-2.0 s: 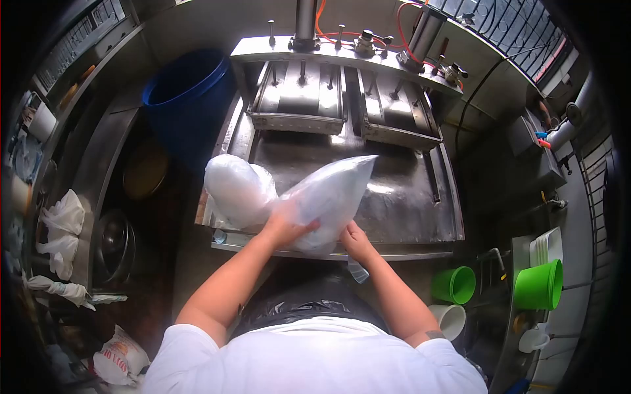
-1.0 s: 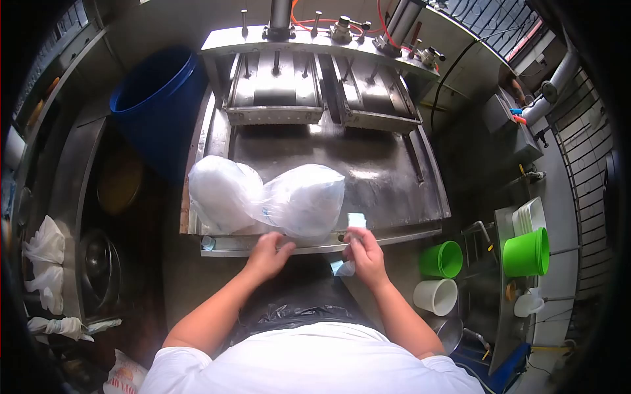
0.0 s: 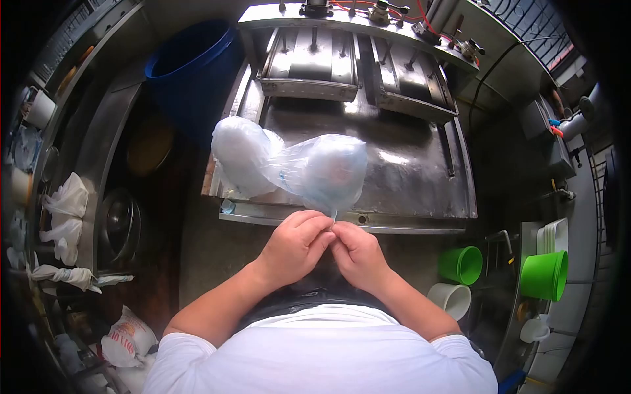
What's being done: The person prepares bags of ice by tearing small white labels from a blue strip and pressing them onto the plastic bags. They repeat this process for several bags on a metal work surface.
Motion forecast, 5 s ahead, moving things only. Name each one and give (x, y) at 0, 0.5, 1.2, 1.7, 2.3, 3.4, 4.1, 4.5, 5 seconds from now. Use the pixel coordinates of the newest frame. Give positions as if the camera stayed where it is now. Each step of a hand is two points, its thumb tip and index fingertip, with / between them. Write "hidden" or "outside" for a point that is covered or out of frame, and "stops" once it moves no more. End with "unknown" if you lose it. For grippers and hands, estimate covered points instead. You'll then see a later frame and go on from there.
blue label backing strip: (333, 217) (318, 219) (310, 193) (346, 229) (383, 186) (366, 211) (350, 225) (328, 227) (318, 228)
clear plastic bag: (323, 172) (323, 172) (323, 172) (323, 172) (334, 157) (322, 166) (326, 161) (322, 157) (322, 157)
clear plastic bag: (245, 156) (245, 156) (245, 156) (245, 156) (245, 156) (245, 156) (245, 156) (245, 156) (230, 147)
small white label: (333, 227) (330, 228) (313, 219) (327, 190) hidden hidden hidden hidden hidden
left hand: (330, 233)/(330, 220) (281, 202)/(284, 201) (296, 217)/(295, 195) (318, 183)/(319, 182) (331, 168)/(325, 159) (304, 226)/(290, 199) (324, 197)/(302, 164) (236, 163)/(208, 143) (179, 128)/(179, 129)
right hand: (331, 238)/(327, 229) (329, 233)/(320, 222) (327, 226)/(304, 207) (354, 229)/(348, 217) (342, 171)/(370, 137) (362, 209)/(367, 201) (337, 199)/(349, 178) (339, 241)/(332, 238) (326, 232)/(315, 228)

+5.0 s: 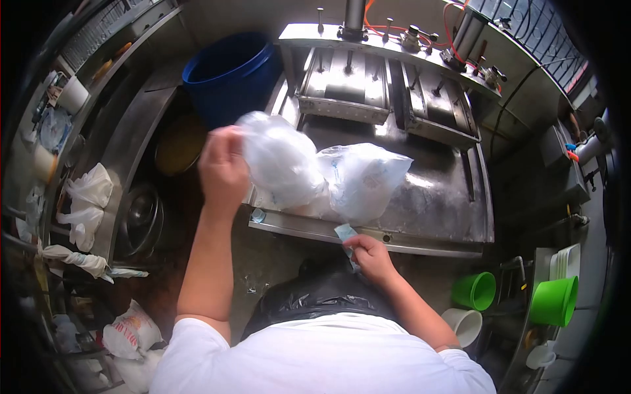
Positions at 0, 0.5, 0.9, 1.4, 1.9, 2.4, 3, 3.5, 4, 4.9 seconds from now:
blue label backing strip: (348, 241) (318, 212) (356, 251) (393, 249) (361, 233) (367, 237) (379, 236) (377, 242) (347, 214) (362, 232)
clear plastic bag: (278, 158) (362, 249) (350, 238) (381, 271) (367, 180) (367, 187) (374, 183) (378, 178) stops
left hand: (235, 133)/(234, 134) (354, 300)/(356, 273) (332, 176)/(351, 171) (358, 292)/(336, 269) (355, 131)/(358, 132) (339, 171)/(339, 175) (378, 212)/(360, 164) (365, 236)/(369, 236) (344, 202)/(350, 204) (358, 238)/(358, 234)
right hand: (355, 245)/(345, 242) (371, 222)/(357, 224) (396, 254)/(387, 252) (430, 263)/(424, 258) (409, 161)/(400, 170) (397, 190)/(394, 190) (395, 199)/(394, 188) (388, 252)/(388, 234) (362, 247)/(357, 243) (365, 246)/(363, 238)

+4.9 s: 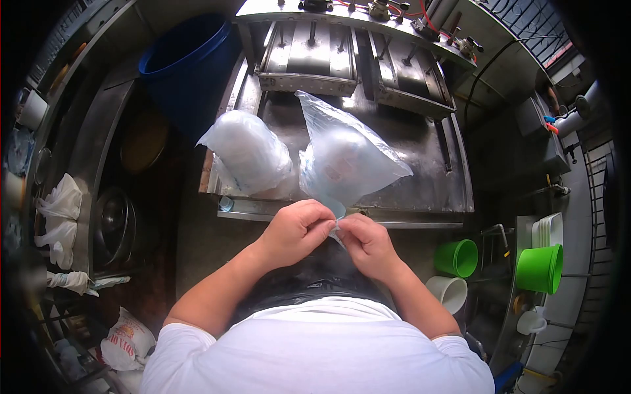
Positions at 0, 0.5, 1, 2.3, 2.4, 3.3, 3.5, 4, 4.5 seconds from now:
blue label backing strip: (335, 217) (333, 219) (335, 225) (333, 218) (334, 217) (369, 221) (360, 220) (363, 216) (365, 218)
clear plastic bag: (347, 156) (347, 156) (347, 156) (358, 145) (359, 146) (363, 163) (352, 160) (362, 156) (355, 164)
small white label: (335, 229) (334, 200) (339, 220) hidden hidden hidden hidden hidden hidden
left hand: (331, 224)/(331, 219) (321, 199)/(320, 193) (333, 212)/(335, 204) (349, 148)/(351, 135) (351, 147)/(353, 125) (353, 175)/(339, 153) (339, 165)/(330, 158) (357, 194)/(328, 137) (349, 193)/(315, 159)
right hand: (340, 231)/(337, 223) (343, 226)/(334, 204) (348, 230)/(332, 209) (364, 193)/(357, 158) (365, 194)/(357, 161) (365, 175)/(371, 152) (362, 173)/(371, 153) (356, 194)/(369, 151) (347, 192)/(347, 168)

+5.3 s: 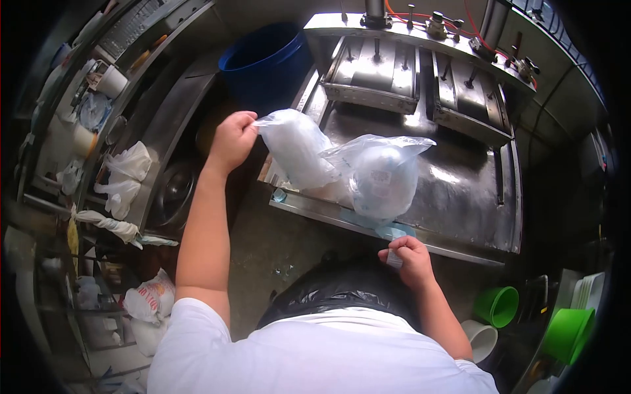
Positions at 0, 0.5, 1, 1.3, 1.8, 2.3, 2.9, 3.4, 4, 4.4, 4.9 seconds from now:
blue label backing strip: (392, 236) (367, 226) (331, 210) (384, 209) (402, 251) (341, 236) (443, 212) (406, 165) (408, 175) (381, 224) (340, 208)
clear plastic bag: (296, 148) (329, 221) (312, 234) (325, 251) (284, 246) (383, 188) (380, 177) (371, 177) (364, 170) (361, 162) (361, 162)
left hand: (255, 121)/(254, 122) (316, 260)/(325, 260) (314, 195)/(327, 186) (309, 199)/(315, 211) (233, 164)/(263, 179) (363, 164)/(359, 171) (365, 222)/(345, 171) (370, 191)/(373, 161) (367, 204)/(369, 177) (345, 213)/(349, 220) (334, 192)/(343, 195)
right hand: (395, 247)/(390, 244) (339, 232)/(332, 220) (347, 244)/(344, 236) (402, 263)/(402, 249) (468, 280)/(464, 256) (407, 185)/(409, 193) (451, 188)/(456, 172) (382, 201)/(393, 177) (375, 203)/(393, 186) (371, 243)/(364, 235) (346, 240)/(345, 233)

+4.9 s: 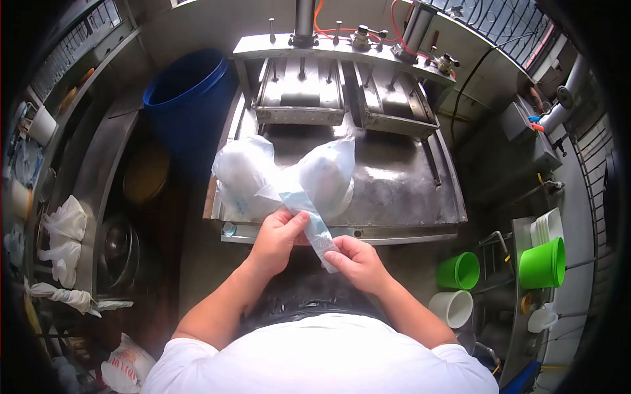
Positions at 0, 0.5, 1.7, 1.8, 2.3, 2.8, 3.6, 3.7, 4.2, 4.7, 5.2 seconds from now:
blue label backing strip: (314, 225) (317, 226) (331, 240) (326, 243) (330, 238) (362, 209) (357, 231) (355, 231) (355, 230) (358, 230) (348, 204)
clear plastic bag: (321, 179) (321, 179) (321, 179) (321, 179) (321, 179) (321, 179) (310, 171) (308, 169) (311, 176) stops
small white label: (325, 250) (322, 242) (333, 221) (332, 228) (327, 225) hidden hidden hidden hidden hidden hidden
left hand: (305, 210)/(312, 212) (316, 244)/(314, 235) (322, 237)/(325, 224) (317, 228)/(319, 214) (322, 224)/(320, 224) (324, 173)/(319, 171) (309, 166)/(294, 167) (307, 165)/(291, 164) (310, 172)/(303, 167) (313, 221)/(289, 207) (324, 206)/(296, 175)
right hand: (328, 252)/(322, 246) (323, 249)/(321, 242) (342, 239)/(329, 212) (343, 242)/(327, 216) (346, 241)/(330, 219) (376, 197)/(370, 193) (314, 164)/(322, 144) (313, 166)/(322, 147) (303, 162)/(311, 138) (330, 196)/(338, 168) (325, 206)/(336, 180)

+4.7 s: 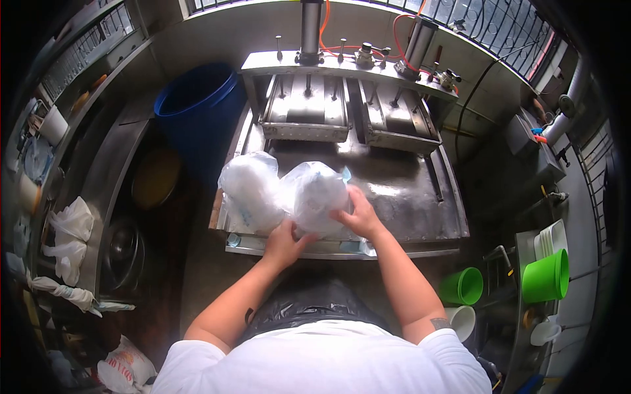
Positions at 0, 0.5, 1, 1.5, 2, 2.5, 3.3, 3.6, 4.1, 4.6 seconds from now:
blue label backing strip: (357, 244) (349, 219) (351, 258) (325, 255) (286, 249) (280, 251) (287, 266) (266, 244) (316, 244) (354, 244)
clear plastic bag: (251, 189) (251, 189) (251, 189) (238, 170) (246, 185) (230, 176) (173, 173) (329, 262) (309, 278) (314, 181)
left hand: (314, 234)/(292, 221) (325, 220)/(299, 190) (266, 222)/(250, 212) (216, 153)/(213, 156) (215, 162)/(221, 169) (184, 142)/(190, 148) (160, 212)/(179, 199) (325, 297)/(338, 306) (317, 240)/(331, 237) (304, 162)/(305, 160)
right hand: (331, 211)/(339, 184) (326, 221)/(338, 195) (355, 257)/(352, 250) (321, 256)/(312, 254) (272, 215)/(271, 210) (271, 204)/(272, 210) (284, 227)/(279, 237) (303, 247)/(292, 240) (352, 252)/(343, 250) (358, 167)/(360, 178)

